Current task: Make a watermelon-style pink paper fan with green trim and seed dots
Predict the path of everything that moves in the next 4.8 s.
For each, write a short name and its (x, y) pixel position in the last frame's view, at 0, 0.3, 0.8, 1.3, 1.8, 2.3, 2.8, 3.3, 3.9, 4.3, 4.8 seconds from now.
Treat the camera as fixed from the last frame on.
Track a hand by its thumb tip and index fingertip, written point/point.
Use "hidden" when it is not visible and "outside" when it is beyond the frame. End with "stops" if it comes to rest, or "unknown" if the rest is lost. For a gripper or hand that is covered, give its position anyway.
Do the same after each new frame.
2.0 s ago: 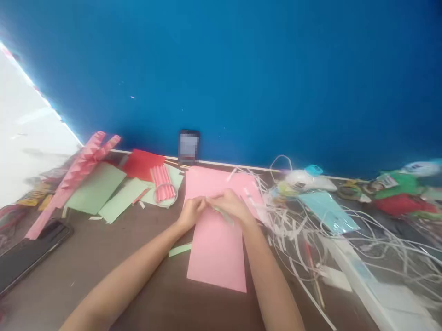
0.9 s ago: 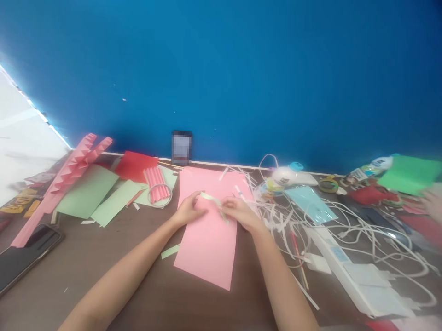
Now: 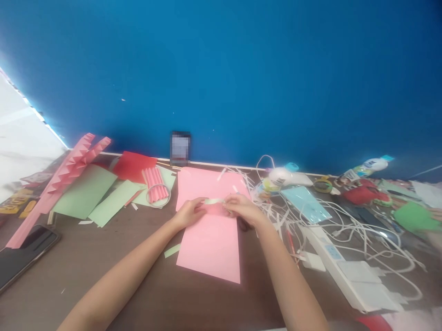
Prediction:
left hand: (205, 209)/(209, 198) (205, 209)/(211, 199) (202, 196)/(201, 206) (203, 196)/(198, 206) (200, 194)/(197, 203) (200, 194)/(198, 203) (199, 194)/(198, 202) (201, 194)/(201, 200) (201, 194)/(204, 198) stops
right hand: (223, 203)/(225, 203) (226, 205)/(228, 206) (222, 210)/(222, 211) (226, 210)/(224, 202) (233, 207)/(233, 207) stops

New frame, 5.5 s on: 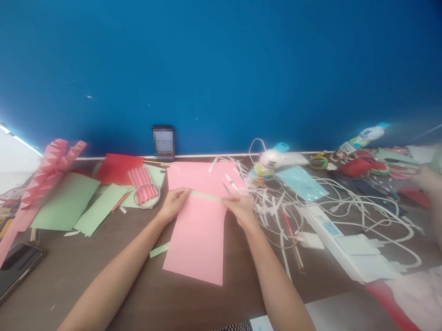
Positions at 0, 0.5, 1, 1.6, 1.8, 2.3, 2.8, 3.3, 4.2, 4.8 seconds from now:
pink paper sheet: (198, 237) (198, 237) (198, 234) (200, 240) (200, 246) (201, 241) (203, 201) (206, 193) (204, 203) (204, 203)
light green paper strip: (205, 196) (205, 196) (206, 193) (204, 199) (205, 202) (204, 199) (180, 180) stops
light green paper strip: (159, 250) (159, 250) (159, 250) (159, 250) (159, 250) (159, 250) (159, 250) (186, 244) (207, 197) (201, 206)
left hand: (190, 189)/(193, 193) (189, 189)/(193, 193) (188, 187)/(191, 190) (193, 195)/(195, 195) (200, 201)/(199, 197) (193, 195)/(197, 193) (172, 180)/(166, 169) (191, 196)/(194, 185) (193, 196)/(197, 197) (199, 206)/(199, 204)
right hand: (223, 199)/(224, 200) (222, 199)/(224, 199) (225, 197)/(230, 192) (217, 200)/(216, 196) (213, 205)/(213, 206) (221, 198)/(218, 198) (207, 213)/(207, 214) (188, 245)/(188, 245) (227, 191)/(230, 190) (211, 203)/(201, 197)

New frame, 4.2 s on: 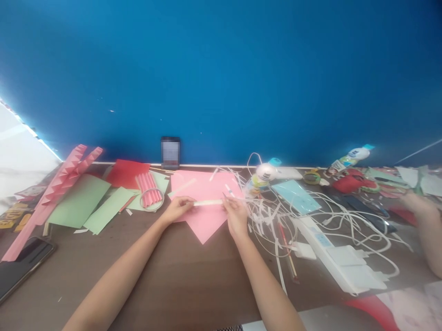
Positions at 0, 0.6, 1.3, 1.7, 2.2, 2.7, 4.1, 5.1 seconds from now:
pink paper sheet: (205, 211) (205, 211) (205, 211) (205, 211) (205, 211) (205, 211) (205, 211) (194, 237)
light green paper strip: (183, 188) (183, 188) (183, 188) (183, 188) (183, 188) (183, 188) (183, 188) (187, 269)
light green paper strip: (208, 202) (202, 210) (202, 211) (199, 208) (198, 208) (199, 209) (231, 204) (192, 194)
left hand: (195, 202)/(198, 203) (200, 211)/(200, 210) (198, 213)/(200, 215) (198, 207)/(199, 207) (197, 209)/(199, 209) (195, 210)/(199, 211) (225, 215)/(230, 211) (192, 196)/(192, 191)
right hand: (226, 199)/(229, 198) (211, 208)/(202, 203) (211, 207)/(205, 200) (202, 209)/(203, 209) (203, 209)/(200, 208) (206, 208)/(203, 210) (264, 195)/(254, 196) (194, 194)/(196, 199)

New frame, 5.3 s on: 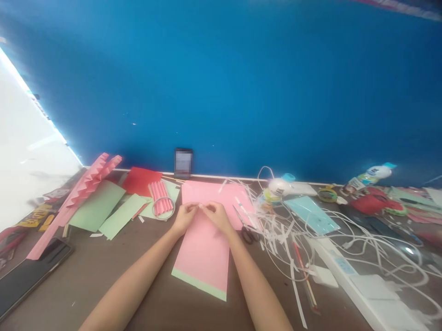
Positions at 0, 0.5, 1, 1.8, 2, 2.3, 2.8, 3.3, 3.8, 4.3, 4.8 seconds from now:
light green paper strip: (200, 205) (212, 218) (213, 220) (212, 219) (213, 219) (212, 219) (212, 218) (209, 210) stops
right hand: (202, 205)/(203, 210) (205, 206)/(206, 210) (204, 207)/(205, 212) (204, 206)/(205, 211) (204, 206)/(205, 211) (204, 207)/(205, 212) (209, 215)/(207, 210) (219, 211)/(220, 213) (223, 210)/(225, 212) stops

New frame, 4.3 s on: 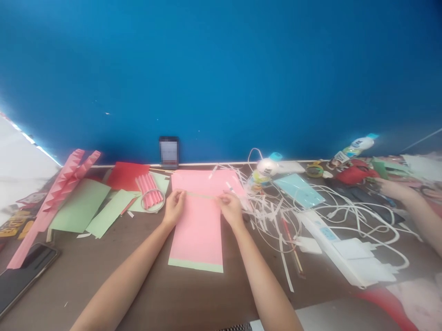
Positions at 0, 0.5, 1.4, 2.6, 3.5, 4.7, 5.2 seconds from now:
pink paper sheet: (198, 232) (198, 233) (197, 235) (202, 245) (204, 250) stops
light green paper strip: (195, 266) (195, 266) (194, 269) (203, 285) (209, 291) stops
light green paper strip: (201, 196) (202, 197) (202, 198) (201, 205) stops
left hand: (185, 191)/(186, 193) (186, 192)/(187, 193) (186, 192)/(188, 194) (193, 197)/(197, 193) (195, 204)/(195, 198) (199, 208)/(196, 202) (199, 206)/(191, 199)
right hand: (218, 197)/(218, 198) (217, 197)/(217, 199) (219, 198)/(218, 199) (214, 202)/(215, 203) (212, 203)/(212, 204) (206, 205)/(206, 205) (206, 204)/(205, 204)

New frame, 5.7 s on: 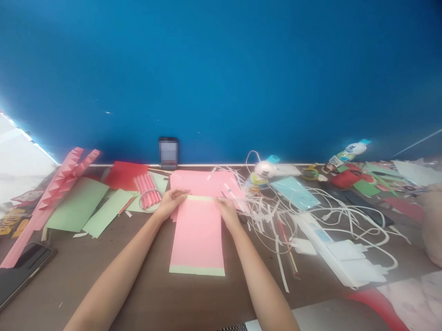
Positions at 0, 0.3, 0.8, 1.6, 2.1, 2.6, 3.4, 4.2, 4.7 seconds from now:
light green paper strip: (197, 270) (195, 263) (193, 263) (194, 262) (193, 271) (204, 248) (203, 248) stops
left hand: (186, 194)/(185, 191) (184, 203)/(194, 195) (190, 208)/(196, 197) (189, 207)/(189, 193) (185, 204)/(189, 199) (186, 200)/(191, 200) (190, 205)/(195, 206) stops
right hand: (216, 196)/(214, 192) (206, 205)/(200, 194) (197, 209)/(195, 197) (207, 205)/(203, 197) (206, 201)/(202, 198) (207, 205)/(200, 203) (204, 206)/(199, 206) stops

